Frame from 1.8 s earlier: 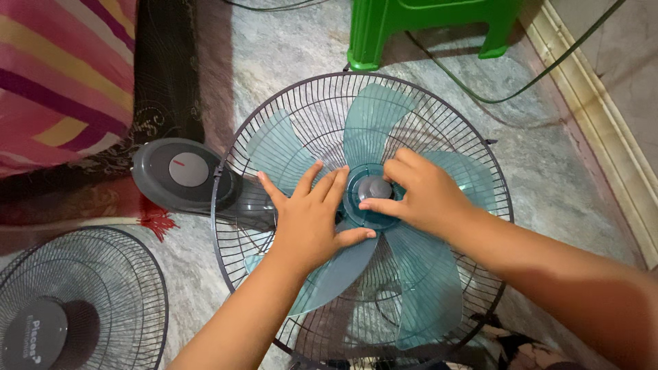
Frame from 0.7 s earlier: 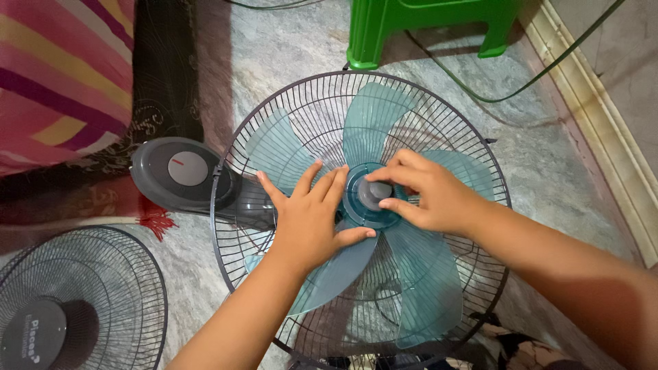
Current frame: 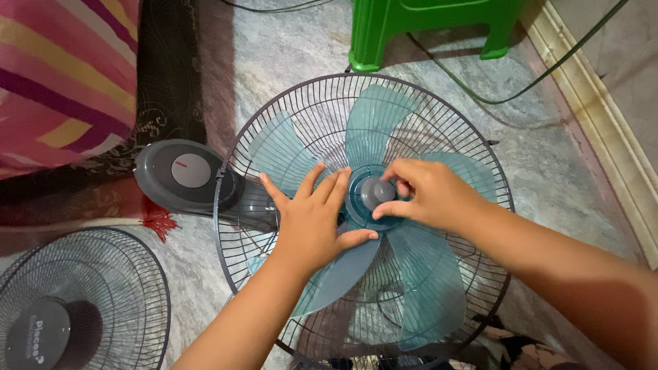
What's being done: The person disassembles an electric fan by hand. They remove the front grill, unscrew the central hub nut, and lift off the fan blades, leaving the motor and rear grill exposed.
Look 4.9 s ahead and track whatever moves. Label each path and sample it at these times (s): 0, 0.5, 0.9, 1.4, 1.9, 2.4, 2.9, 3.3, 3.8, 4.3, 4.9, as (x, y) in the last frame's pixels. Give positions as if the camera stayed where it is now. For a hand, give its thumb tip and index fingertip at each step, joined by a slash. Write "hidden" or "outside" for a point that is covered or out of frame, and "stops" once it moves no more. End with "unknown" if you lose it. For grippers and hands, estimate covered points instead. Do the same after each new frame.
gray plastic hub nut: (378, 193) (377, 195) (377, 192) (373, 192) (375, 193) (378, 188) (384, 190) (384, 195) (384, 197) (382, 203) (376, 214)
left hand: (375, 241)/(343, 170) (374, 241)/(343, 171) (374, 240)/(342, 169) (372, 241)/(341, 170) (372, 240)/(340, 170) (373, 239)/(340, 168) (368, 236)/(336, 167) (367, 227)/(337, 165) (377, 234)/(357, 178) (372, 234)/(363, 186) (372, 243)/(357, 197)
right hand: (379, 218)/(388, 185) (385, 215)/(371, 183) (387, 222)/(390, 180) (378, 212)/(394, 185) (383, 212)/(372, 182) (380, 212)/(387, 182) (383, 213)/(392, 180) (384, 218)/(392, 186) (383, 221)/(392, 188) (380, 229)/(385, 191) (386, 246)/(373, 198)

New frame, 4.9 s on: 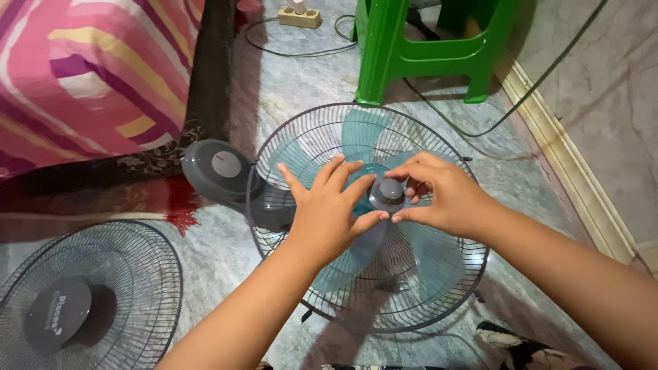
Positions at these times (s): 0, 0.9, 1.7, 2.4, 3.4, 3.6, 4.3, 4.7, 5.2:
gray plastic hub nut: (388, 193) (285, 247) (123, 288) (1, 338) outside outside (8, 334) (4, 339) (4, 339)
left hand: (383, 219)/(371, 178) (313, 258)/(296, 215) (205, 283)/(184, 245) (118, 320)/(99, 291) (89, 334)/(66, 318) (85, 333)/(57, 320) (93, 331)/(63, 322) stops
right hand: (395, 222)/(385, 180) (332, 255)/(315, 208) (218, 274)/(200, 236) (117, 315)/(100, 285) (92, 323)/(69, 304) (87, 324)/(61, 309) (98, 330)/(81, 307) stops

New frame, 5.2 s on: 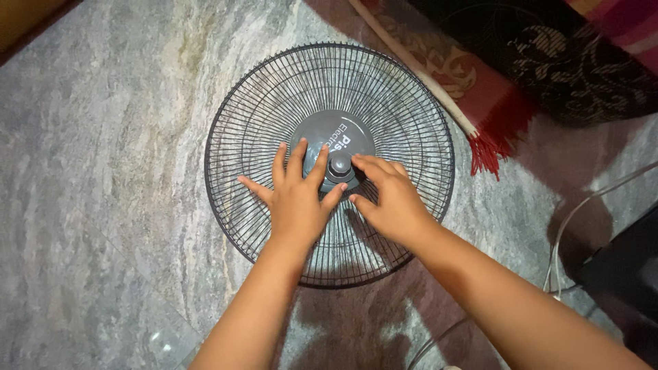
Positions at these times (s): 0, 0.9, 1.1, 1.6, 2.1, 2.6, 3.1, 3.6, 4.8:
left hand: (344, 191)/(326, 152) (346, 192)/(325, 147) (345, 194)/(325, 148) (352, 196)/(326, 148) (371, 196)/(348, 146) (427, 210)/(412, 154) (495, 244)/(488, 182) (562, 297)/(565, 226) outside
right hand: (355, 199)/(355, 159) (358, 199)/(360, 157) (358, 199)/(362, 156) (369, 209)/(378, 163) (387, 211)/(399, 169) (440, 225)/(458, 180) (508, 259)/(534, 207) (583, 323)/(631, 260) outside

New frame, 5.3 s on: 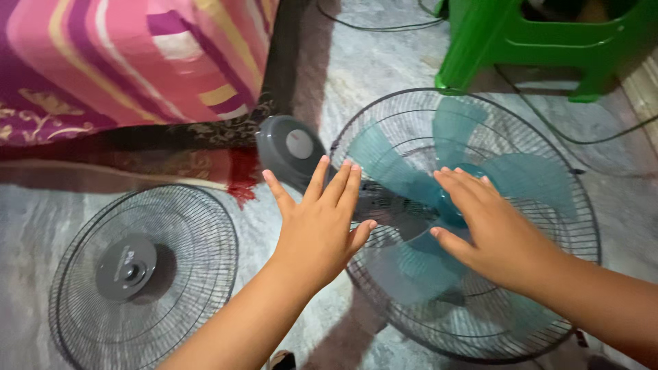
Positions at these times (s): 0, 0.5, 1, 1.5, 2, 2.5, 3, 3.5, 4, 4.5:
translucent teal fan blades: (463, 195) (463, 195) (463, 195) (463, 195) (463, 195) (463, 195) (463, 195) (462, 143) (454, 144) (455, 143)
left hand: (372, 226)/(354, 169) (419, 211)/(407, 150) (452, 211)/(424, 162) (451, 213)/(424, 160) (448, 214)/(422, 161) (447, 213)/(424, 163) (447, 214)/(425, 165) (436, 195)/(413, 164) (437, 205)/(412, 171) (439, 205)/(414, 169)
right hand: (436, 234)/(437, 175) (475, 215)/(479, 157) (475, 200)/(497, 150) (469, 204)/(500, 147) (469, 204)/(493, 147) (470, 204)/(495, 153) (466, 203)/(493, 154) (459, 191)/(482, 123) (449, 192)/(446, 116) (453, 192)/(448, 117)

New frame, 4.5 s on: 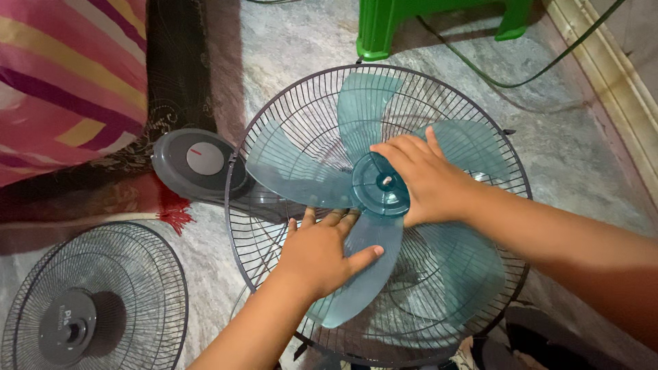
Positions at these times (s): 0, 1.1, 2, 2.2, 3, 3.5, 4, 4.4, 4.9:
left hand: (379, 255)/(351, 209) (385, 277)/(346, 226) (385, 270)/(347, 217) (384, 270)/(347, 219) (382, 268)/(345, 217) (381, 270)/(344, 224) (383, 270)/(344, 225) (384, 271)/(344, 229) (384, 271)/(343, 221)
right hand: (397, 230)/(375, 148) (387, 227)/(372, 146) (432, 193)/(447, 201) (432, 194)/(446, 201) (433, 193)/(448, 203) (407, 228)/(388, 144) (404, 221)/(382, 146) stops

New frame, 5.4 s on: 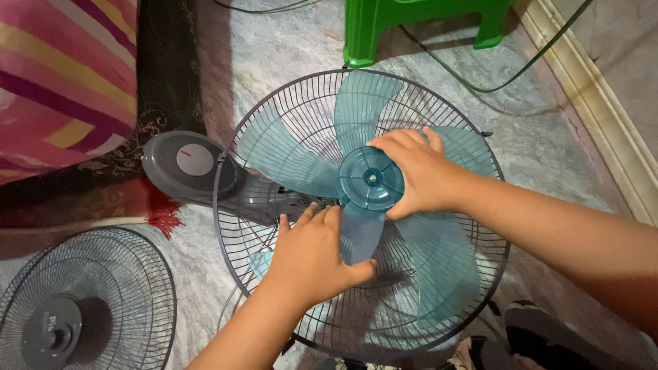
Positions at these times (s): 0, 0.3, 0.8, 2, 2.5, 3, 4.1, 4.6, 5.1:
translucent teal fan blades: (371, 180) (371, 178) (370, 178) (369, 178) (367, 179) (358, 177) (334, 184) (314, 192) (269, 216)
left hand: (368, 270)/(333, 209) (369, 268)/(332, 203) (365, 265)/(332, 202) (361, 264)/(329, 202) (359, 267)/(327, 203) (348, 265)/(316, 200) (326, 275)/(294, 214) (308, 286)/(274, 223) (263, 321)/(229, 252)
right hand: (392, 222)/(373, 147) (392, 221)/(373, 147) (391, 219)/(374, 148) (386, 219)/(372, 146) (385, 221)/(372, 145) (374, 224)/(364, 143) (352, 230)/(340, 147) (335, 236)/(320, 153) (297, 261)/(272, 174)

